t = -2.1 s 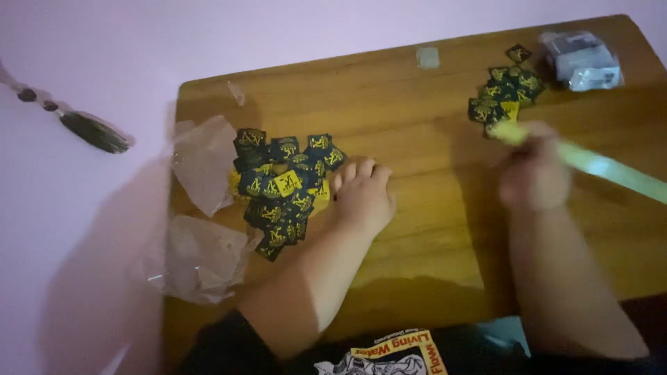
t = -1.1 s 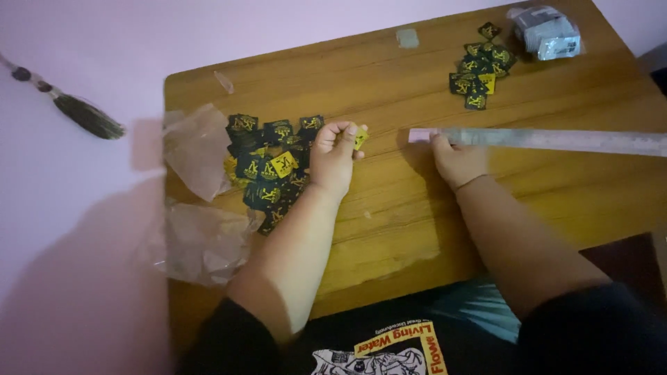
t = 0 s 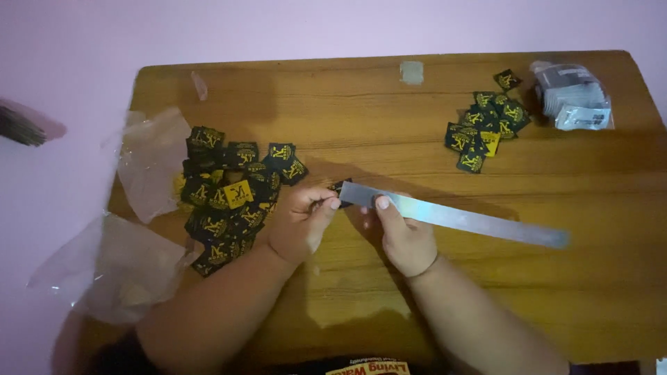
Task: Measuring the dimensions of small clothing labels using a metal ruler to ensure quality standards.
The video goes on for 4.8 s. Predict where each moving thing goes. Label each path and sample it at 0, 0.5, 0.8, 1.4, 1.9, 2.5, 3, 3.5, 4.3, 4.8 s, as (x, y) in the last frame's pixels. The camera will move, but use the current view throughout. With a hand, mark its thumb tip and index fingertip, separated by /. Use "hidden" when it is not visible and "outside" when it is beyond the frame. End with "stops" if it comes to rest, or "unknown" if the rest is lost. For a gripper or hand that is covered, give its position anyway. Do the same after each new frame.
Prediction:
long metal ruler: (454, 217) (471, 218) (493, 234) (491, 222) (486, 223) (486, 223) (493, 193) (490, 218) (471, 215) (489, 221)
black and yellow clothing label: (342, 193) (351, 186) (352, 201) (353, 206) (350, 211) (353, 209) (357, 209) (355, 208) (356, 205) (355, 199)
left hand: (332, 201)/(337, 210) (347, 214)/(333, 172) (338, 200)/(346, 189) (341, 203)/(345, 193) (345, 204)/(345, 197) (343, 207)/(341, 195) (344, 206)/(348, 206) (337, 206)/(341, 199) (340, 199)/(344, 192) (339, 201)/(345, 194)
right hand: (381, 196)/(372, 200) (358, 198)/(364, 225) (363, 205)/(361, 198) (366, 203)/(357, 195) (367, 207)/(364, 199) (367, 209)/(364, 199) (370, 210)/(363, 197) (377, 207)/(373, 207) (372, 210)/(377, 199) (373, 221)/(375, 217)

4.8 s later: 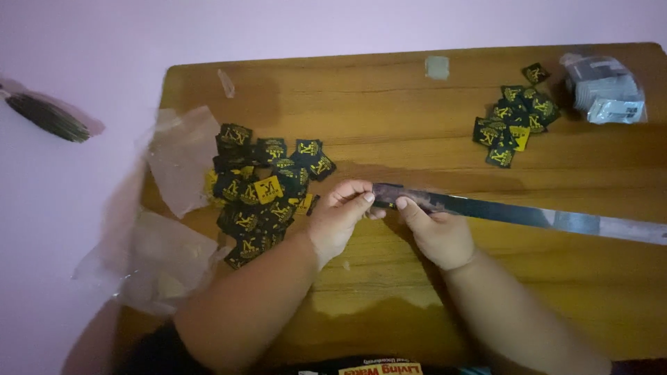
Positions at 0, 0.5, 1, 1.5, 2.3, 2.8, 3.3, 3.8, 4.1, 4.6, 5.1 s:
long metal ruler: (527, 216) (521, 207) (515, 206) (513, 200) (513, 207) (519, 211) (515, 211) (514, 208) (516, 205) (514, 210) (516, 213)
black and yellow clothing label: (387, 195) (386, 197) (390, 203) (388, 200) (381, 201) (385, 202) (385, 202) (385, 203) (391, 192) (393, 207) (392, 209)
left hand: (371, 197)/(376, 190) (376, 198)/(380, 187) (379, 200)/(381, 192) (382, 204)/(377, 196) (370, 193)/(378, 181) (372, 193)/(377, 185) (371, 194)/(378, 186) (373, 198)/(380, 183) (375, 198)/(378, 189) (379, 201)/(383, 201) (384, 205)/(388, 195)
right hand: (405, 216)/(406, 213) (403, 209)/(402, 204) (400, 200)/(398, 196) (407, 203)/(398, 194) (403, 201)/(403, 202) (410, 209)/(409, 201) (403, 201)/(404, 194) (400, 205)/(403, 198) (402, 200)/(403, 193) (405, 201)/(406, 200) (394, 202)/(397, 198)

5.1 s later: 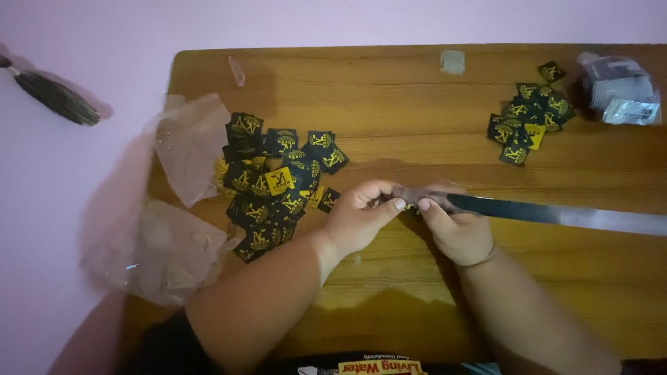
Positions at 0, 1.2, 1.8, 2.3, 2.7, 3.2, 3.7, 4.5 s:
long metal ruler: (538, 213) (533, 206) (532, 222) (531, 223) (528, 222) (544, 222) (576, 209) (596, 161)
black and yellow clothing label: (410, 205) (397, 195) (406, 199) (395, 184) (399, 184) (405, 195) (433, 179) hidden
left hand: (402, 201)/(406, 191) (393, 205)/(395, 196) (395, 196)/(395, 190) (387, 185)/(390, 179) (385, 187)/(394, 178) (393, 194)/(396, 185) (403, 213)/(402, 211) (400, 232)/(388, 229)
right hand: (411, 198)/(413, 194) (421, 201)/(421, 195) (418, 197)/(418, 181) (442, 191)/(439, 176) (425, 190)/(415, 179) (423, 191)/(424, 189) (453, 168)/(456, 173) (481, 166)/(474, 139)

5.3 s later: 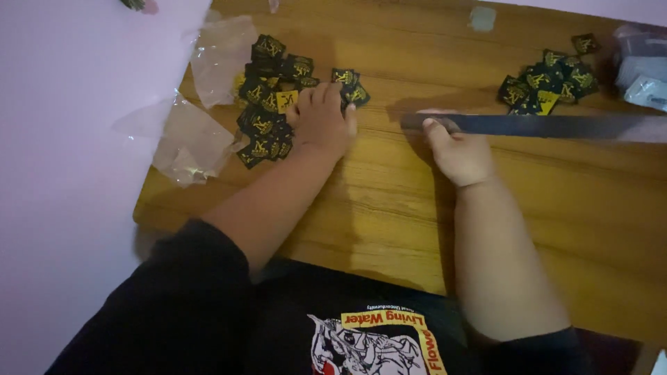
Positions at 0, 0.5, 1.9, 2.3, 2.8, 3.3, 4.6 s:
long metal ruler: (538, 126) (539, 137) (557, 135) (557, 140) (495, 131) (513, 141) (503, 133)
black and yellow clothing label: hidden hidden (374, 128) (369, 111) (391, 112) (386, 125) (393, 121)
left hand: (351, 102)/(338, 85) (343, 99)/(345, 95) (385, 135)/(386, 116) (371, 119)/(365, 99) (386, 113)/(378, 115) (394, 127)/(398, 117) (379, 120)/(385, 125)
right hand: (428, 134)/(434, 131) (431, 129)/(418, 123) (418, 130)/(419, 125) (413, 143)/(415, 138) (402, 130)/(398, 124) (403, 120)/(400, 124) (408, 129)/(406, 109)

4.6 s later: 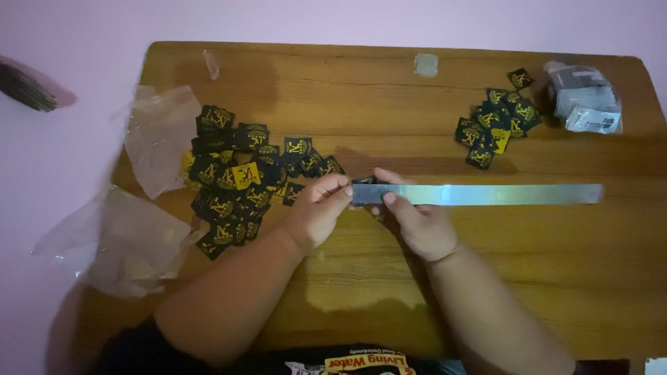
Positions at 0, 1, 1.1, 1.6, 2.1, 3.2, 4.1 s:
long metal ruler: (477, 195) (511, 199) (508, 194) (509, 191) (504, 185) (492, 208) (488, 167)
black and yellow clothing label: (364, 190) (368, 195) (370, 195) (370, 200) (369, 208) (364, 201) (371, 198)
left hand: (349, 190)/(357, 193) (358, 189)/(361, 183) (360, 192)/(359, 186) (361, 191)/(363, 181) (360, 200)/(362, 192) (351, 189)/(355, 183) (363, 204)/(365, 191)
right hand: (381, 198)/(374, 175) (376, 193)/(375, 181) (380, 195)/(377, 182) (381, 195)/(381, 180) (381, 199)/(380, 190) stops

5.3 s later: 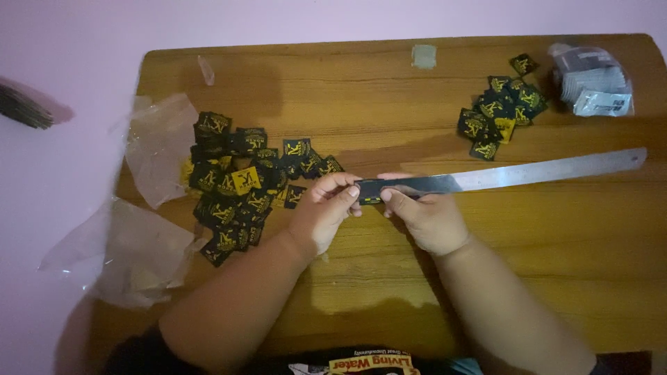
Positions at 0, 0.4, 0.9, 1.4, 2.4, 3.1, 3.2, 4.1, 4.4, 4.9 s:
long metal ruler: (500, 176) (508, 184) (502, 180) (505, 172) (504, 177) (513, 172) (509, 175) (499, 176) (508, 176) (505, 185)
left hand: (355, 190)/(360, 183) (354, 191)/(359, 182) (358, 193)/(359, 187) (358, 192)/(363, 182) (357, 193)/(359, 185) (356, 193)/(362, 187) (356, 193)/(360, 186) (359, 194)/(360, 182) (353, 189)/(356, 184) (367, 203)/(366, 200)

